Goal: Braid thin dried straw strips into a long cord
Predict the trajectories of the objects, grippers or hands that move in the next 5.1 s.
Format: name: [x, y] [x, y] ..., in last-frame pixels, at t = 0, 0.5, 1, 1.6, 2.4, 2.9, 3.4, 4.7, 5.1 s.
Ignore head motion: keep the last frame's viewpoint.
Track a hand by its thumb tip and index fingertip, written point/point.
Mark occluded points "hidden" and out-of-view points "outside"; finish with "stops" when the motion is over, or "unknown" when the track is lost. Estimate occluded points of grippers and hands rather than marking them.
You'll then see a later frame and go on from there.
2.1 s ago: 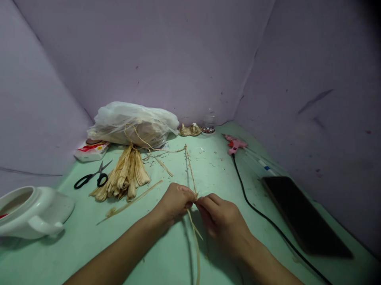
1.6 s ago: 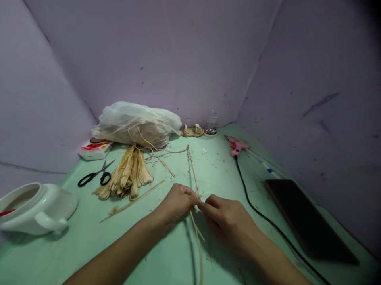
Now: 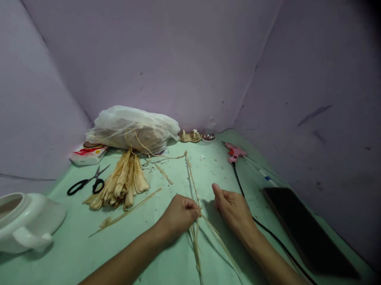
left hand: [198, 214]/[200, 220] [203, 213]/[198, 219] [196, 216]/[194, 225] [201, 232]/[198, 238] [195, 219]/[195, 221] [197, 219]/[197, 221] [196, 218]/[194, 219] [188, 223]/[188, 230] [203, 240]/[199, 247]
right hand: [211, 189]/[214, 206] [200, 212]/[201, 216] [203, 214]/[205, 217] [199, 214]/[201, 217] [207, 219]/[203, 221] [202, 230]/[199, 236] [200, 212]/[197, 214] [197, 218]/[198, 221] [197, 218]/[198, 219]

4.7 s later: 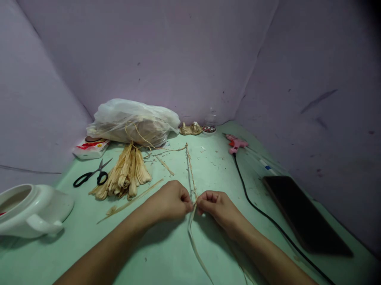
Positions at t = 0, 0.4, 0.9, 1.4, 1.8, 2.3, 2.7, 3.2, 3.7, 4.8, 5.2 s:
left hand: [190, 209]/[189, 216] [204, 224]/[200, 231] [200, 206]/[200, 209] [192, 207]/[194, 210] [196, 208]/[196, 211] [198, 205]/[194, 210] [195, 206]/[193, 211] [192, 215]/[192, 224] [194, 203]/[193, 193] [194, 208]/[192, 209] [194, 209]/[193, 211]
right hand: [198, 205]/[199, 208] [198, 205]/[199, 206] [198, 202]/[198, 205] [204, 206]/[199, 208] [206, 216]/[204, 222] [206, 203]/[203, 205] [194, 204]/[196, 209] [196, 206]/[198, 208] [195, 202]/[198, 208] [198, 207]/[196, 210] [200, 216]/[200, 216]

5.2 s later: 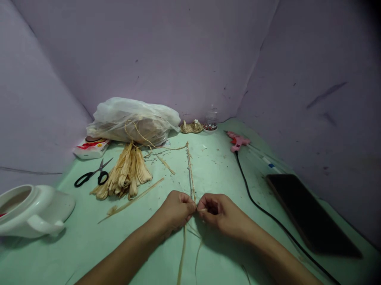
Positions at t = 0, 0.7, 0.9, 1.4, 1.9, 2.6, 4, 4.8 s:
left hand: [195, 209]/[194, 211] [195, 211]/[194, 210] [195, 210]/[196, 212] [195, 210]/[194, 213] [188, 211]/[188, 217] [154, 184]/[155, 186] [168, 168]/[170, 171] [191, 211]/[192, 217]
right hand: [202, 216]/[201, 215] [235, 261]/[229, 264] [230, 188]/[227, 188] [194, 209]/[191, 210] [197, 207]/[200, 211] stops

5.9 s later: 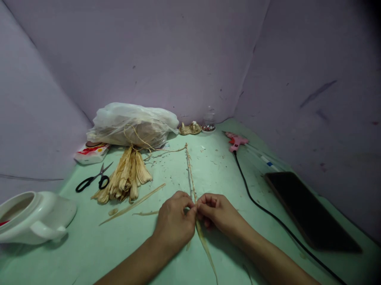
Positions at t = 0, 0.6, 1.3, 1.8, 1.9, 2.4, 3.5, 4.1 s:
short dried straw strip: [150, 213] hidden hidden hidden hidden [152, 263] hidden hidden

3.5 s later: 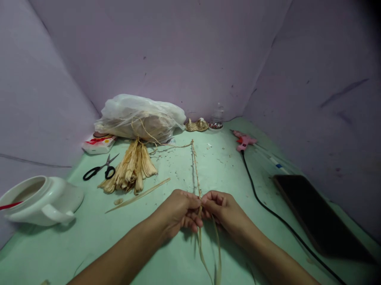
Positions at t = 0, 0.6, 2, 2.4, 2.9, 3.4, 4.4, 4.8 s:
left hand: [204, 204]/[207, 211] [199, 209]/[200, 214] [201, 209]/[205, 214] [200, 210]/[203, 216] [199, 211]/[199, 218] [199, 210]/[195, 218] [200, 207]/[204, 209] [200, 209]/[197, 217]

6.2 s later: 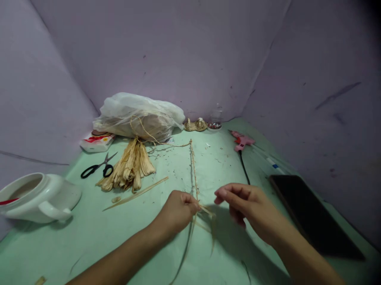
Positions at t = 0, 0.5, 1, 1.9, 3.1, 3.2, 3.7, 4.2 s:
left hand: [199, 207]/[199, 212] [197, 209]/[197, 215] [199, 226]/[200, 228] [201, 216]/[204, 210] [195, 210]/[199, 215] stops
right hand: [214, 200]/[214, 207] [200, 205]/[204, 210] [200, 204]/[203, 209] [198, 201]/[202, 208] [205, 211]/[205, 219] [204, 214]/[203, 222] [204, 233]/[201, 242] unknown

